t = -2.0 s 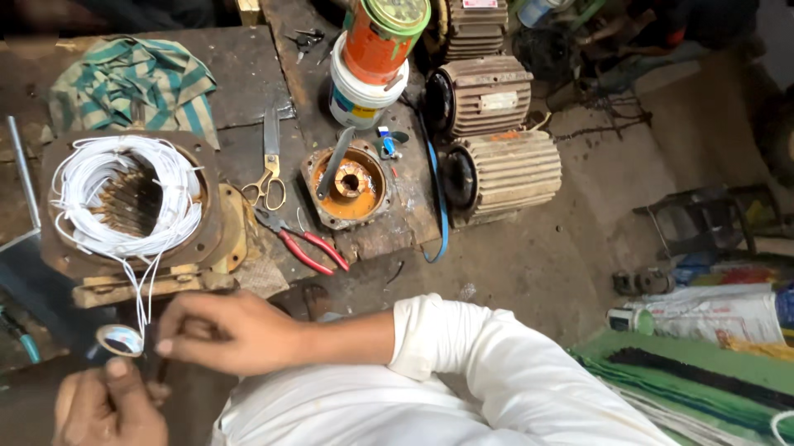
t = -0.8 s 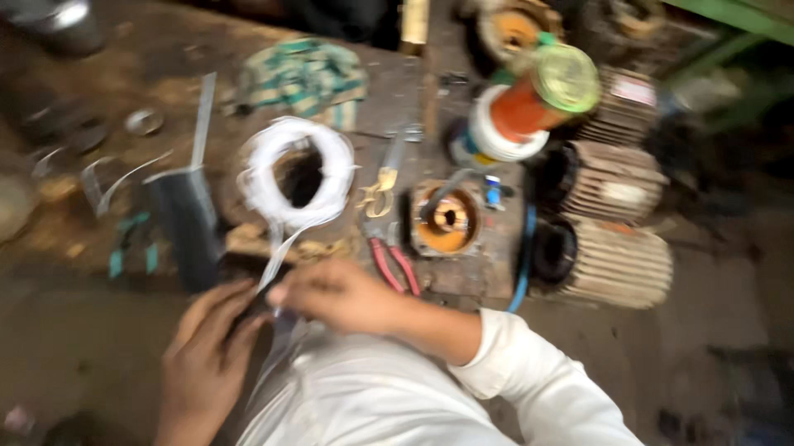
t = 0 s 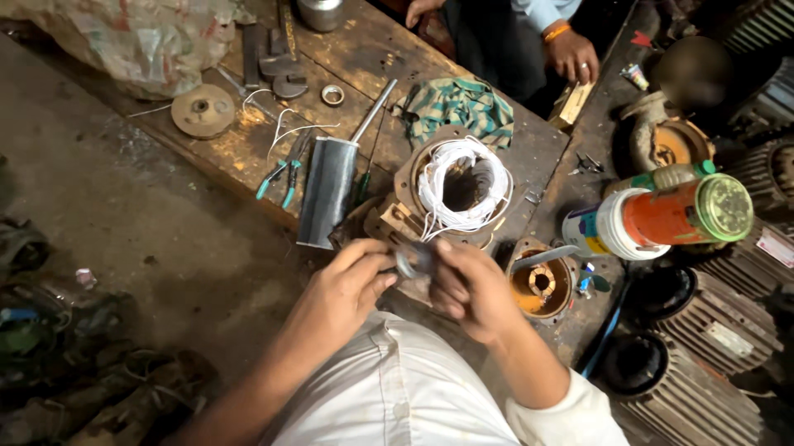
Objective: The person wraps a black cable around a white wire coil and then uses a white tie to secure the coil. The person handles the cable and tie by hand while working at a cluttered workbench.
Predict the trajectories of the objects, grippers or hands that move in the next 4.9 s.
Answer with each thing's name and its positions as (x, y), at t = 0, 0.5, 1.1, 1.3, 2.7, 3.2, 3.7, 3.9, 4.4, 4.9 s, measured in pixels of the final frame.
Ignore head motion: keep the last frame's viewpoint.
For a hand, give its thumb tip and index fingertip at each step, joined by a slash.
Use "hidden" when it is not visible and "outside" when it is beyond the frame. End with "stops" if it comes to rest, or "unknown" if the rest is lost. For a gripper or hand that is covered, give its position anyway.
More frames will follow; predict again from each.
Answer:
black electrical tape roll: (414, 259) (405, 269) (424, 268) (429, 268) (414, 263) (418, 268) (453, 283) (428, 299) (426, 315) (432, 312)
black cable: (390, 268) (393, 264) (401, 261) (399, 264) (400, 251) (406, 252) (394, 268) stops
left hand: (392, 279)/(388, 262) (400, 254)/(381, 255) (406, 249)/(383, 258) (398, 277)/(394, 261) (405, 265)/(408, 242) (414, 254)/(407, 249) (413, 293)/(405, 254) (415, 310)/(408, 280) (409, 319)/(401, 306) (406, 320)/(402, 311)
right hand: (443, 250)/(423, 259) (409, 278)/(415, 273) (410, 277)/(412, 272) (442, 252)/(433, 270) (420, 260)/(406, 252) (425, 271)/(426, 266) (436, 315)/(453, 296) (417, 332)/(431, 310) (412, 349)/(432, 328) (417, 340)/(436, 325)

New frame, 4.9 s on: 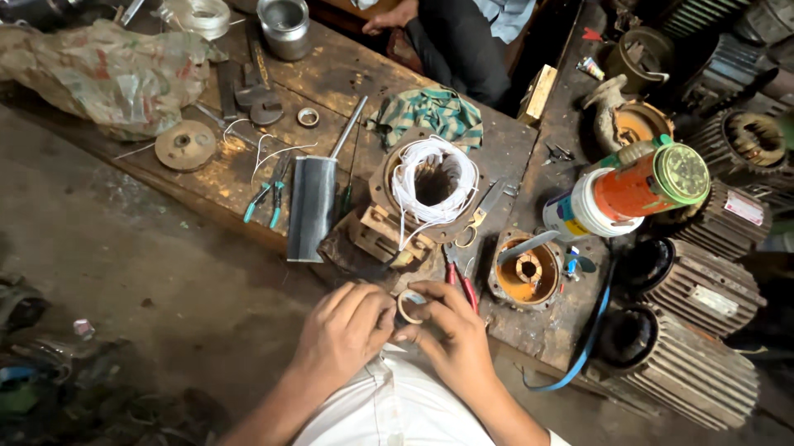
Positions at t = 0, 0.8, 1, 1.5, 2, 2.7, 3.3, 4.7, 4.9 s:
black electrical tape roll: (412, 306) (388, 334) (368, 337) (309, 328) (293, 317) (281, 323) (327, 345) (327, 336) (306, 303)
black cable: (371, 271) (351, 289) (337, 296) (319, 308) (319, 318) (303, 323) (303, 323) (327, 310) (325, 309)
left hand: (387, 316)/(381, 307) (334, 305)/(329, 293) (306, 323)/(305, 319) (284, 336)/(288, 309) (291, 342)/(280, 330) (289, 347)/(282, 332) (280, 346)/(276, 330) (296, 335)/(302, 316) (308, 317)/(298, 313)
right hand: (401, 335)/(417, 319) (387, 355)/(389, 353) (370, 356)/(371, 358) (311, 350)/(320, 338) (313, 343)/(318, 318) (305, 342)/(318, 331) (334, 329)/(335, 343) (343, 327)/(333, 332) (336, 332)/(329, 317)

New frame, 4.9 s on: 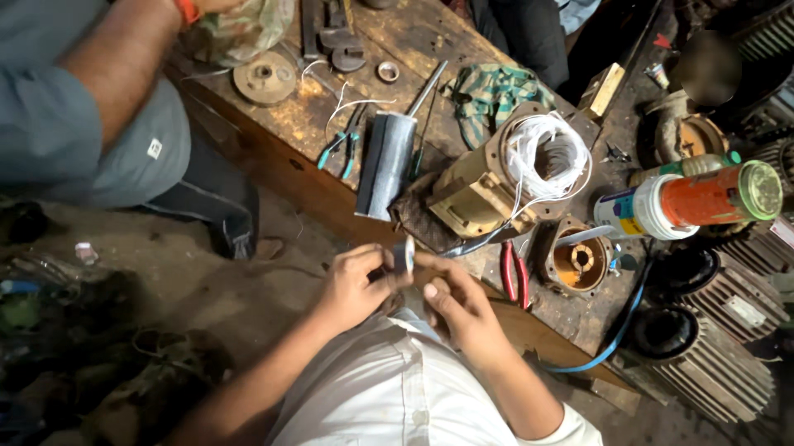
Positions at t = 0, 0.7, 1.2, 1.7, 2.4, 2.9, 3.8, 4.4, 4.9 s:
black electrical tape roll: (404, 256) (413, 251) (428, 264) (430, 290) (437, 291) (426, 256) (451, 272) (445, 254) (439, 237)
black cable: (422, 265) (428, 265) (445, 257) (436, 263) (444, 264) (443, 263) (452, 253) (449, 256) (461, 251)
left hand: (410, 270)/(394, 265) (412, 265)/(395, 273) (413, 288)/(408, 270) (407, 273)/(405, 264) (415, 280)/(415, 264) (429, 259)/(416, 279) (429, 275)/(432, 246) (441, 249)/(426, 258) (452, 247)/(430, 246)
right hand: (433, 288)/(422, 273) (446, 275)/(436, 268) (456, 273)/(433, 269) (452, 276)/(446, 284) (454, 288)/(443, 299) (442, 281)/(442, 275) (474, 276)/(449, 276) (442, 273)/(438, 266) (476, 252)/(465, 245)

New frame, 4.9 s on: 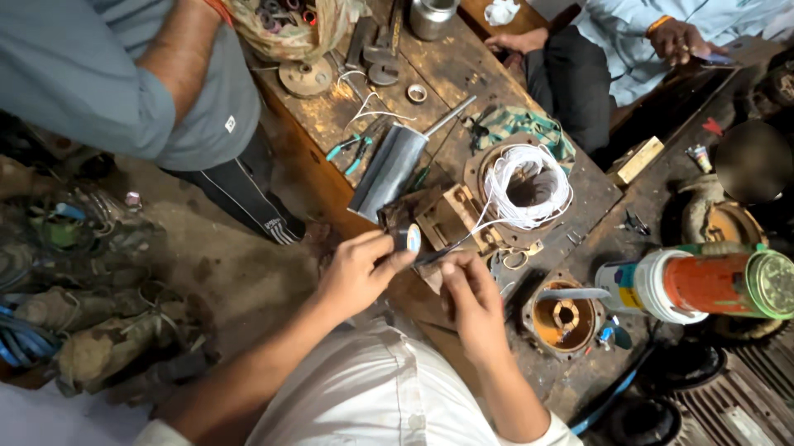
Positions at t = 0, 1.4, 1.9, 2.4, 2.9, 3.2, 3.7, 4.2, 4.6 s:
black electrical tape roll: (407, 239) (413, 241) (420, 250) (434, 271) (437, 235) (429, 234) (442, 236) (448, 265) (442, 224)
black cable: (427, 260) (428, 259) (404, 256) (436, 255) (444, 252) (437, 249) (422, 248) (433, 239) (452, 245)
left hand: (415, 250)/(398, 247) (419, 249)/(404, 257) (418, 270)/(406, 252) (422, 258)/(416, 245) (441, 241)/(422, 251) (424, 245)/(411, 239) (433, 258)/(425, 241) (437, 244)/(430, 237) (451, 235)/(427, 240)
right hand: (442, 265)/(435, 258) (432, 276)/(435, 253) (454, 261)/(432, 253) (442, 273)/(442, 271) (449, 271)/(454, 256) (453, 275)/(453, 266) (485, 252)/(456, 246) (474, 256)/(456, 269) (460, 257)/(456, 251)

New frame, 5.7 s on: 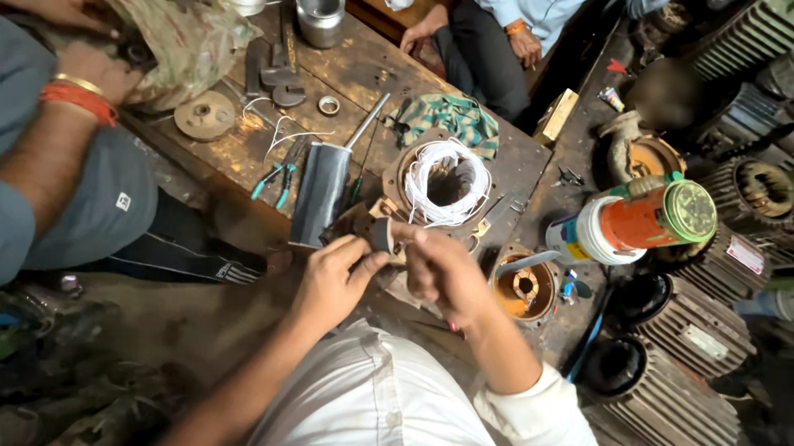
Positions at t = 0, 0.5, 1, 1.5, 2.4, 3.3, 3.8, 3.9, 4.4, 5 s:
black electrical tape roll: (382, 235) (415, 259) (409, 243) (402, 225) (406, 253) (394, 374) (500, 317) (507, 320) (478, 311) (501, 254)
black cable: (385, 258) (393, 249) (402, 254) (400, 250) (395, 241) (383, 252) (370, 267) stops
left hand: (390, 258)/(376, 253) (382, 256)/(383, 241) (396, 234)/(385, 245) (387, 265)/(397, 241) (392, 244)/(395, 229) (410, 251)/(399, 237) (392, 261)/(388, 249) (378, 274)/(376, 257) (331, 295)/(333, 281) (299, 287)/(303, 277)
right hand: (427, 242)/(407, 239) (438, 233)/(422, 254) (406, 266)/(405, 250) (426, 216)/(410, 228) (411, 246)/(402, 250) (391, 404)/(377, 385) (528, 318)/(504, 300) (537, 325)/(513, 302) (478, 328)/(469, 323) (490, 247)/(506, 234)

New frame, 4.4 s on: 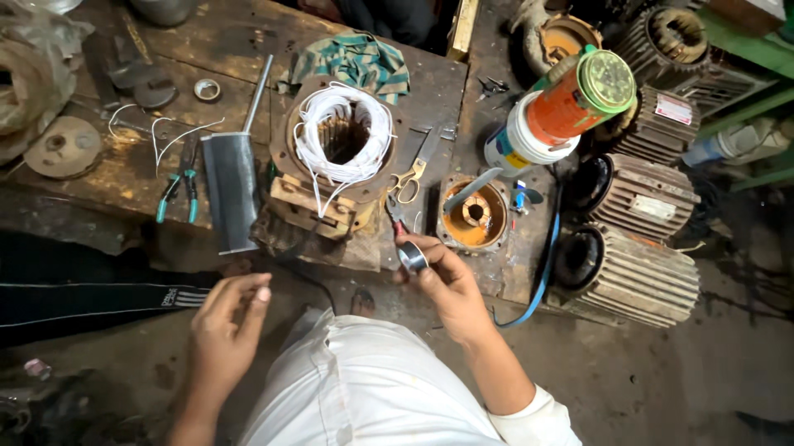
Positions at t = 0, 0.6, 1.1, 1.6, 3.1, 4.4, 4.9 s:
black electrical tape roll: (412, 258) (432, 188) hidden hidden (425, 181) stops
black electrical tape roll: (207, 90) (207, 90) (207, 90) (218, 96) (309, 304) (334, 306) (344, 307)
left hand: (263, 293)/(262, 278) (231, 296)/(233, 284) (221, 126)/(215, 113) (221, 107)/(213, 94) (280, 294)/(268, 282) (307, 328)/(306, 305) (311, 322)/(307, 302)
right hand: (420, 273)/(412, 271) (422, 185)/(434, 166) (402, 326)/(406, 313) (400, 349)/(401, 335) (298, 326)/(302, 316) (331, 342)/(339, 310) (332, 345)/(331, 290)

